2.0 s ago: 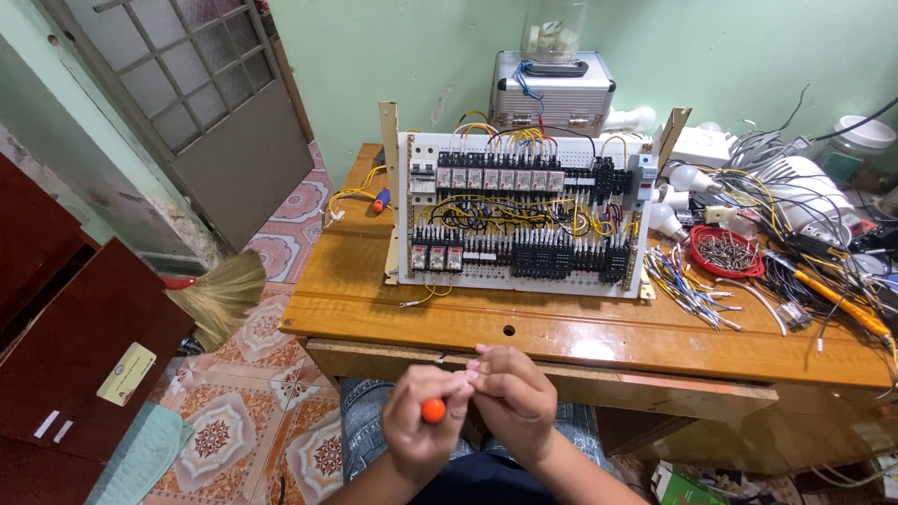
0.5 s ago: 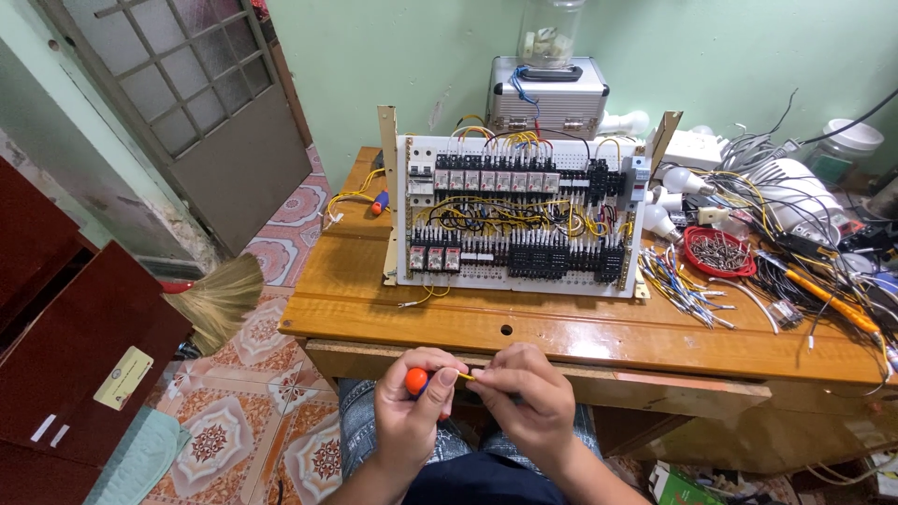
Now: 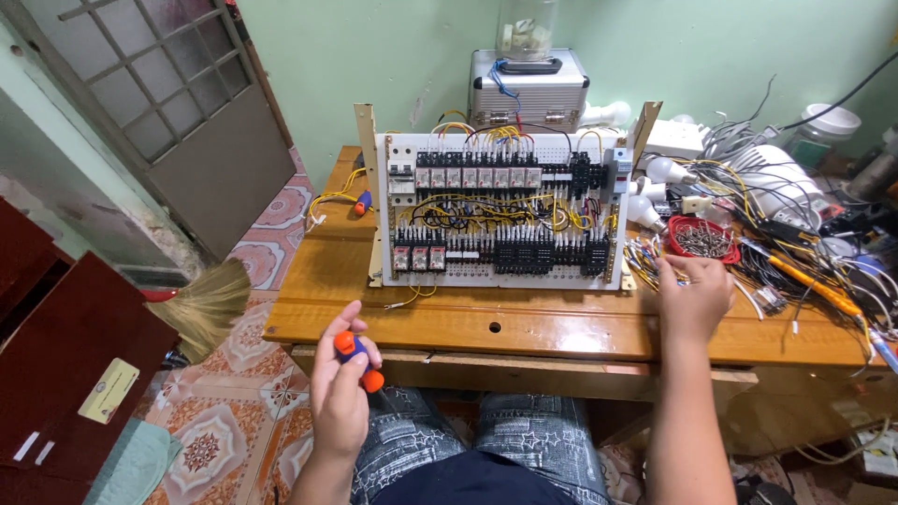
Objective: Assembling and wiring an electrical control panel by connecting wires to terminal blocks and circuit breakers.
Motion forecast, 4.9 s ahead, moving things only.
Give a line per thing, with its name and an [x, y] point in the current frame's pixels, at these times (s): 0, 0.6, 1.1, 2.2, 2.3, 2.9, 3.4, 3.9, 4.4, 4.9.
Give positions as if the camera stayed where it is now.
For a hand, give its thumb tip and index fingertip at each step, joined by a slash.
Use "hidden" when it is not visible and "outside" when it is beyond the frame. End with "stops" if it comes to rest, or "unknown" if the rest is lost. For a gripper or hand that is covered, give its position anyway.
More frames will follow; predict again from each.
orange and blue screwdriver: [359, 363] [370, 312] [379, 297] [395, 290] [392, 288] [388, 287] [390, 291] [412, 303] [438, 299] [445, 301]
short yellow jumper wire: [424, 293] [424, 293] hidden hidden hidden hidden [428, 291] [434, 312] hidden hidden
left hand: [361, 356]/[357, 308] [383, 312]/[362, 311] [395, 303]/[378, 299] [403, 299]/[388, 270] [399, 288]/[382, 265] [397, 298]/[371, 260] [397, 302]/[386, 276] [418, 311]/[410, 298] [445, 302]/[435, 290] [441, 309]/[440, 266]
right hand: [659, 259]/[666, 261] [528, 296]/[526, 288] [414, 294]/[417, 292] [414, 292]/[418, 295] [414, 294]/[419, 296] [420, 310]/[428, 307] [449, 304]/[450, 298] [439, 289]/[443, 286] [441, 293]/[445, 291] [441, 293]/[447, 294]

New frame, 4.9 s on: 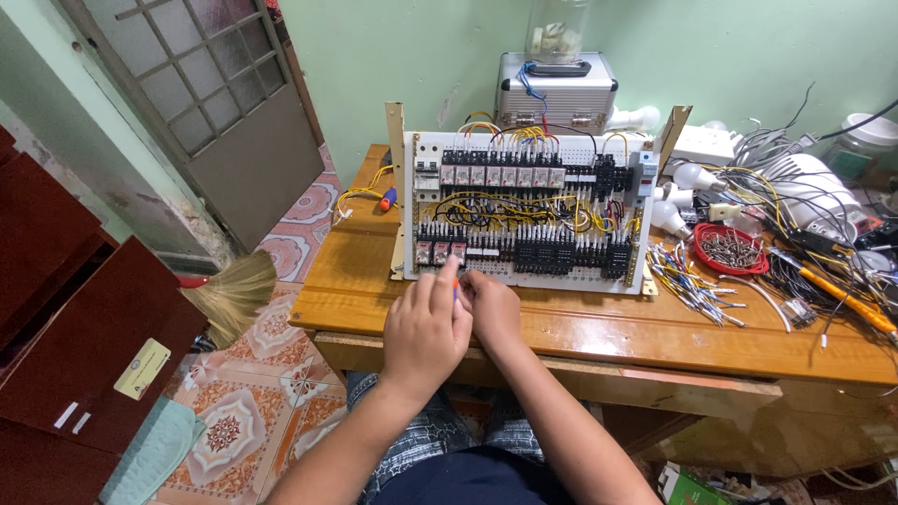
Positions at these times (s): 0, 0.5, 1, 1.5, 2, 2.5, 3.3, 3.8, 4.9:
orange and blue screwdriver: [460, 293] [446, 282] hidden hidden hidden hidden hidden hidden hidden
left hand: [456, 301]/[456, 259] [455, 287]/[430, 253] [453, 297]/[455, 274] [456, 278]/[446, 273] [437, 277]/[433, 276] [458, 298]/[463, 289] [434, 283]/[431, 290] [436, 277]/[431, 280] [428, 288]/[441, 282]

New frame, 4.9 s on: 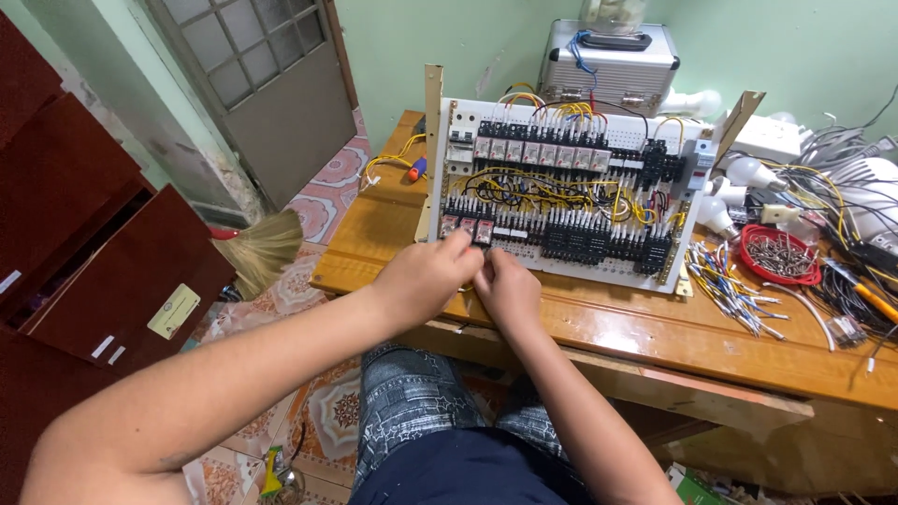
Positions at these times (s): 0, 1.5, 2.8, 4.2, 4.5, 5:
orange and blue screwdriver: hidden [472, 266] [584, 479] [444, 283] [455, 280] [482, 267]
left hand: [453, 267]/[467, 263] [483, 267]/[481, 244] [516, 449]/[489, 462] [446, 294]/[434, 279] [462, 293]/[453, 277] [488, 295]/[496, 279]

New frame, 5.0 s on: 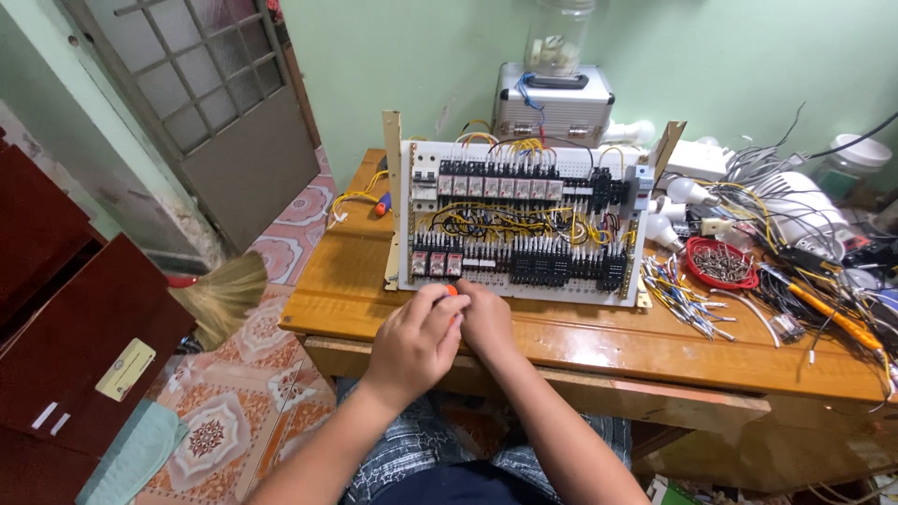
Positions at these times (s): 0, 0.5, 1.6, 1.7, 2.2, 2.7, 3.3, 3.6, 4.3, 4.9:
left hand: [458, 318]/[464, 302] [456, 303]/[451, 300] [447, 301]/[448, 300] [453, 296]/[445, 296] [448, 305]/[451, 295] [431, 282]/[430, 292] [458, 307]/[437, 316] [457, 293]/[449, 282] [448, 279]/[443, 292] [441, 291]/[439, 292]

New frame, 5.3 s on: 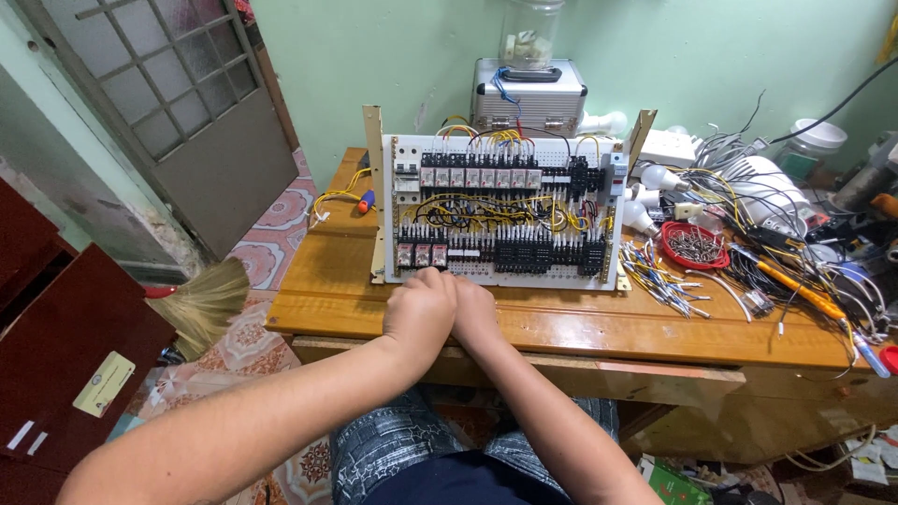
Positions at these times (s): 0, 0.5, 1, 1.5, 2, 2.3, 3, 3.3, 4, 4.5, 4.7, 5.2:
orange and blue screwdriver: hidden hidden [394, 302] [409, 341] [388, 342] [391, 353] [404, 397] [393, 384] [361, 358] [364, 353] [394, 362] [369, 351]
short yellow jumper wire: hidden hidden [447, 322] [442, 368] [425, 363] [428, 379] [446, 390] [442, 382] [658, 260] hidden hidden hidden
left hand: [435, 282]/[429, 286] [425, 284]/[423, 278] [403, 311]/[391, 286] [433, 333]/[433, 331] [414, 334]/[412, 340] [420, 352]/[416, 354] [436, 386]/[445, 382] [423, 376]/[435, 369] [381, 353]/[400, 336] [374, 341]/[405, 328] [411, 361]/[418, 330] [380, 360]/[381, 354]
right hand: [435, 291]/[443, 293] [432, 301]/[440, 294] [437, 291]/[440, 295] [435, 349]/[424, 344] [437, 384]/[421, 384] [443, 400]/[430, 395] [447, 395]/[442, 387] [453, 388]/[443, 378] [669, 270]/[660, 263] [660, 257]/[673, 249] [588, 271]/[586, 258] [418, 277]/[436, 296]

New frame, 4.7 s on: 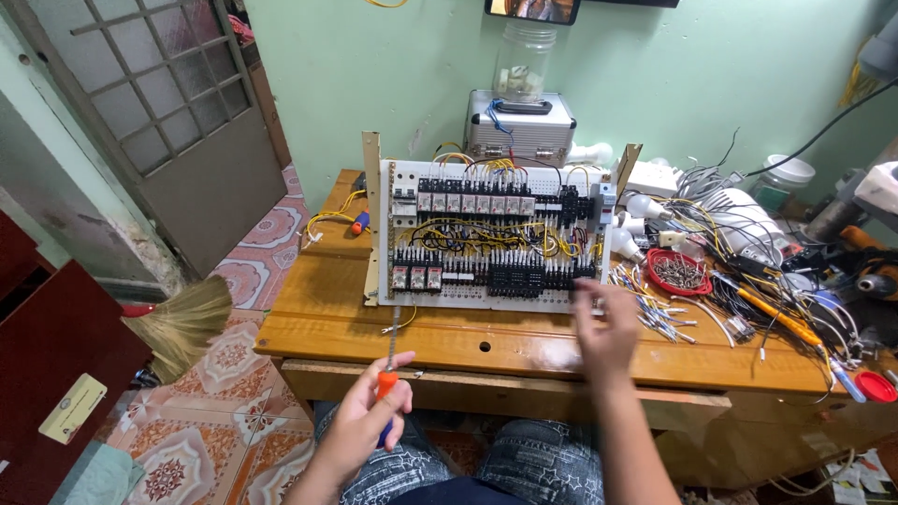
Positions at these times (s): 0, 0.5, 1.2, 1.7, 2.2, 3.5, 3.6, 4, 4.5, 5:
orange and blue screwdriver: [387, 386] [362, 375] [378, 337] hidden hidden [410, 308] [408, 319] [380, 445] [355, 407] [372, 418]
short yellow jumper wire: [407, 323] [406, 321] [403, 330] hidden hidden [416, 312] [415, 316] [413, 333] [425, 377] [419, 400]
left hand: [405, 385]/[412, 353] [372, 384]/[374, 377] [381, 343]/[381, 330] [416, 317]/[411, 312] [424, 311]/[423, 312] [407, 324]/[411, 299] [416, 328]/[415, 305] [365, 412]/[351, 390] [393, 398]/[385, 359] [403, 399]/[405, 396]
right hand: [580, 296]/[578, 283] [412, 299]/[429, 318] [413, 317]/[421, 314] [417, 317]/[424, 317] [419, 313]/[427, 312] [413, 318]/[420, 316] [416, 316]/[428, 323] [417, 321]/[421, 328] [418, 370]/[420, 378] [418, 409]/[421, 400]

